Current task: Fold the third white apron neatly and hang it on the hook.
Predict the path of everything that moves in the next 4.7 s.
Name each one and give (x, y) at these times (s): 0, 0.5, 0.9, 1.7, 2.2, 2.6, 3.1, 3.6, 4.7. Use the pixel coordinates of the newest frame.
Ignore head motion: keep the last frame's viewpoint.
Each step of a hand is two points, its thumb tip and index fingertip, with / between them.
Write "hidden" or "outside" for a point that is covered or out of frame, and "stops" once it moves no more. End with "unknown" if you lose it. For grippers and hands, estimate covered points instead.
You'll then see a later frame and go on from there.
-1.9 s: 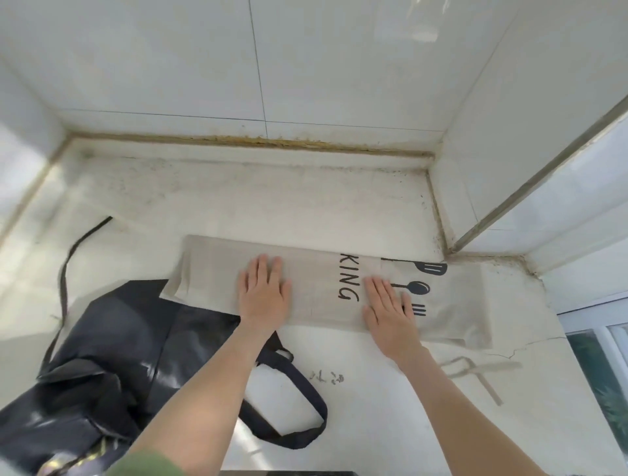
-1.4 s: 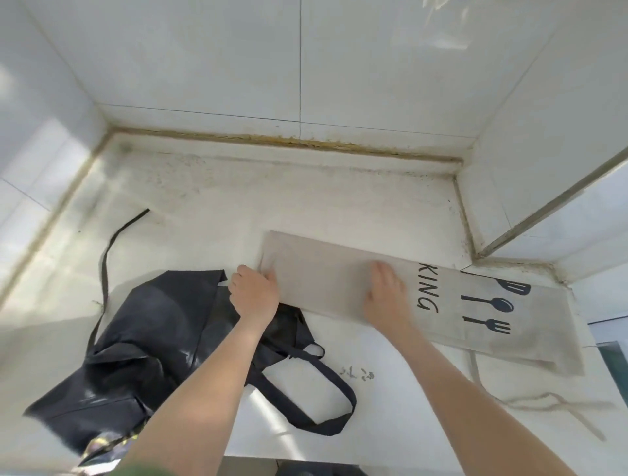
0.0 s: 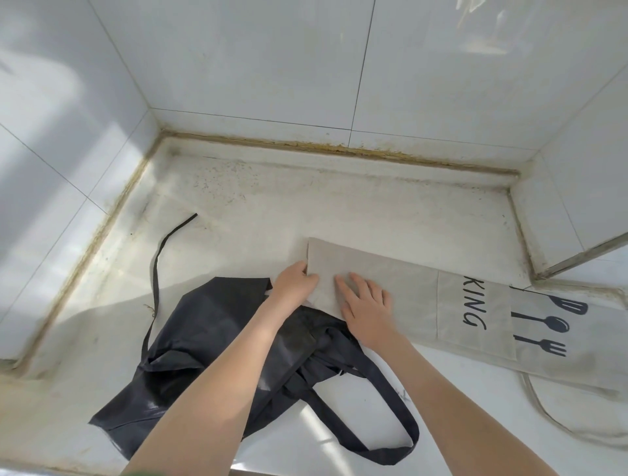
beige apron with utensil print: (459, 310) (474, 313) (482, 317) (479, 314) (471, 314) (467, 317) (469, 320) (475, 320) (476, 323)
left hand: (313, 277)/(310, 283) (368, 284)/(370, 289) (369, 310)/(374, 276) (376, 275)/(375, 280) (354, 290)/(353, 277) (370, 294)/(374, 303) (377, 311)/(382, 293) (393, 311)/(394, 269) (431, 279)/(442, 297)
right hand: (345, 301)/(338, 280) (363, 275)/(356, 280) (371, 297)/(386, 273) (384, 277)/(363, 286) (390, 291)/(386, 294) (378, 315)/(377, 296) (395, 308)/(395, 294) (384, 287)/(381, 274) (443, 300)/(419, 287)

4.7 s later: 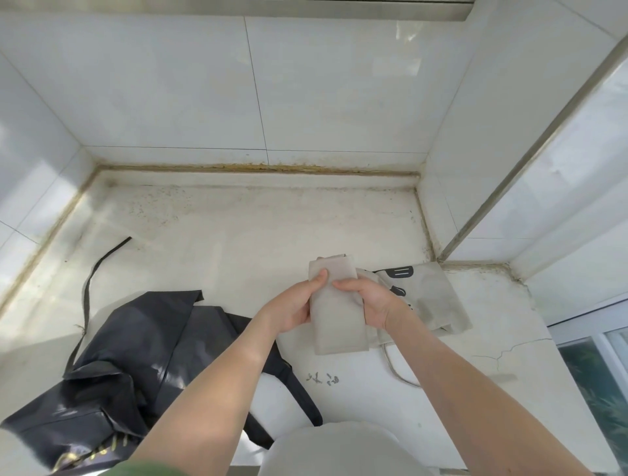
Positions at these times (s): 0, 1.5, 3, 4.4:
beige apron with utensil print: (365, 302) (348, 296) (358, 307) (370, 302)
left hand: (327, 269)/(341, 285) (366, 313)/(394, 297) (297, 301)/(291, 308) (347, 309)/(343, 306)
right hand: (330, 284)/(317, 278) (427, 312)/(444, 305) (348, 317)/(353, 293) (370, 305)/(362, 299)

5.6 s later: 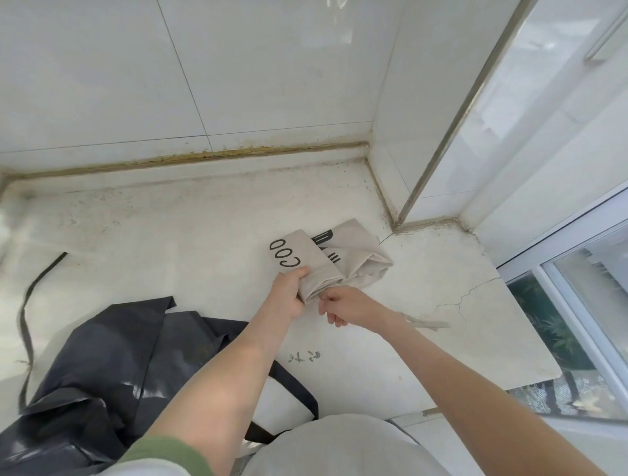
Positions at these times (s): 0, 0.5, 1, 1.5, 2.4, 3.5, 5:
beige apron with utensil print: (329, 259) (322, 276) (324, 278) (326, 277) (328, 276) (324, 288) (314, 263)
left hand: (311, 269)/(308, 269) (308, 289)/(288, 244) (318, 309)/(326, 285) (327, 303)/(330, 306) (332, 299)/(329, 294) (309, 274)/(314, 282) (296, 245)/(325, 251)
right hand: (323, 304)/(322, 313) (370, 291)/(348, 265) (387, 298)/(355, 274) (385, 306)/(358, 277) (373, 275)/(375, 278) (336, 298)/(329, 279) (324, 255)/(327, 247)

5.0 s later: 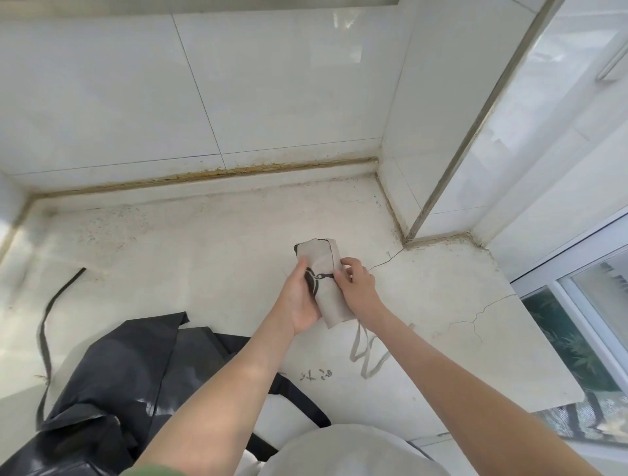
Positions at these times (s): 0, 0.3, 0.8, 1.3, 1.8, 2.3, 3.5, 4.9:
beige apron with utensil print: (325, 279) (332, 269) (346, 251) (328, 273) (323, 287) (323, 237) (308, 229) (322, 267)
left hand: (307, 262)/(336, 267) (343, 259)/(322, 255) (342, 246)/(325, 243) (326, 264)/(317, 266) (323, 268)/(316, 276) (304, 229)/(317, 236) (285, 203)/(319, 219) (320, 244)/(323, 247)
right hand: (335, 272)/(338, 262) (326, 259)/(317, 260) (358, 236)/(334, 239) (330, 237)/(339, 245) (335, 243)/(335, 243) (339, 218)/(318, 227) (310, 245)/(304, 207) (341, 221)/(333, 221)

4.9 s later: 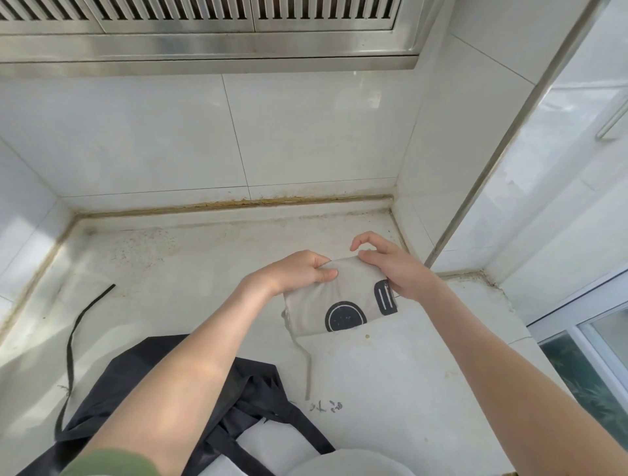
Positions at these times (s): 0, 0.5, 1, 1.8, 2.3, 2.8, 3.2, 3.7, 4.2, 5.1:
beige apron with utensil print: (339, 296) (331, 271) (340, 264) (354, 237) (356, 226) (354, 207) (353, 218) (352, 220) (349, 206) (348, 207)
left hand: (337, 274)/(340, 277) (331, 239)/(322, 253) (348, 245)/(329, 254) (333, 233)/(343, 233) (350, 210)/(350, 223) (322, 181)/(325, 211) (342, 197)/(353, 202) (336, 189)/(355, 209) (332, 182)/(339, 197) (336, 191)/(349, 193)
right hand: (358, 254)/(351, 253) (354, 249)/(353, 241) (352, 225)/(352, 218) (362, 228)/(353, 222) (363, 207)/(359, 218) (359, 204)/(353, 195) (359, 208)/(346, 201) (353, 212)/(352, 204) (347, 202)/(350, 189) (354, 197)/(356, 190)

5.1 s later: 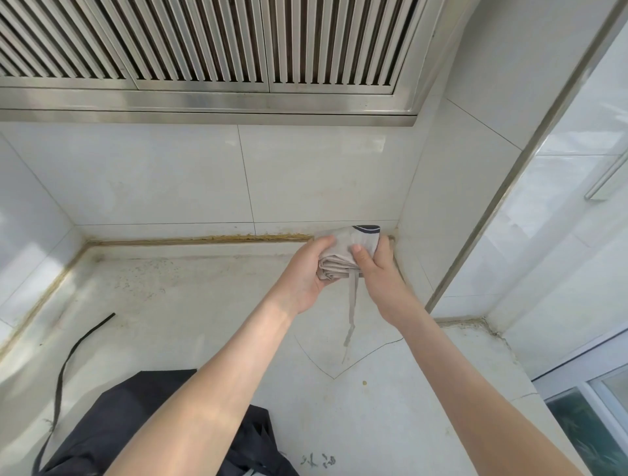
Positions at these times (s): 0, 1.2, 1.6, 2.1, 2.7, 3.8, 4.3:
beige apron with utensil print: (347, 251) (345, 242) (327, 235) (332, 244) (339, 337) (334, 368) (341, 360)
left hand: (336, 236)/(348, 238) (348, 246)/(358, 244) (327, 238)/(336, 235) (332, 253)/(339, 254) (318, 364)/(335, 326) (351, 330)/(369, 356) (345, 370)/(360, 373)
right hand: (354, 243)/(356, 235) (352, 241)/(365, 225) (341, 265)/(342, 269) (349, 266)/(349, 281) (367, 331)/(368, 338) (337, 384)/(332, 376) (362, 353)/(351, 352)

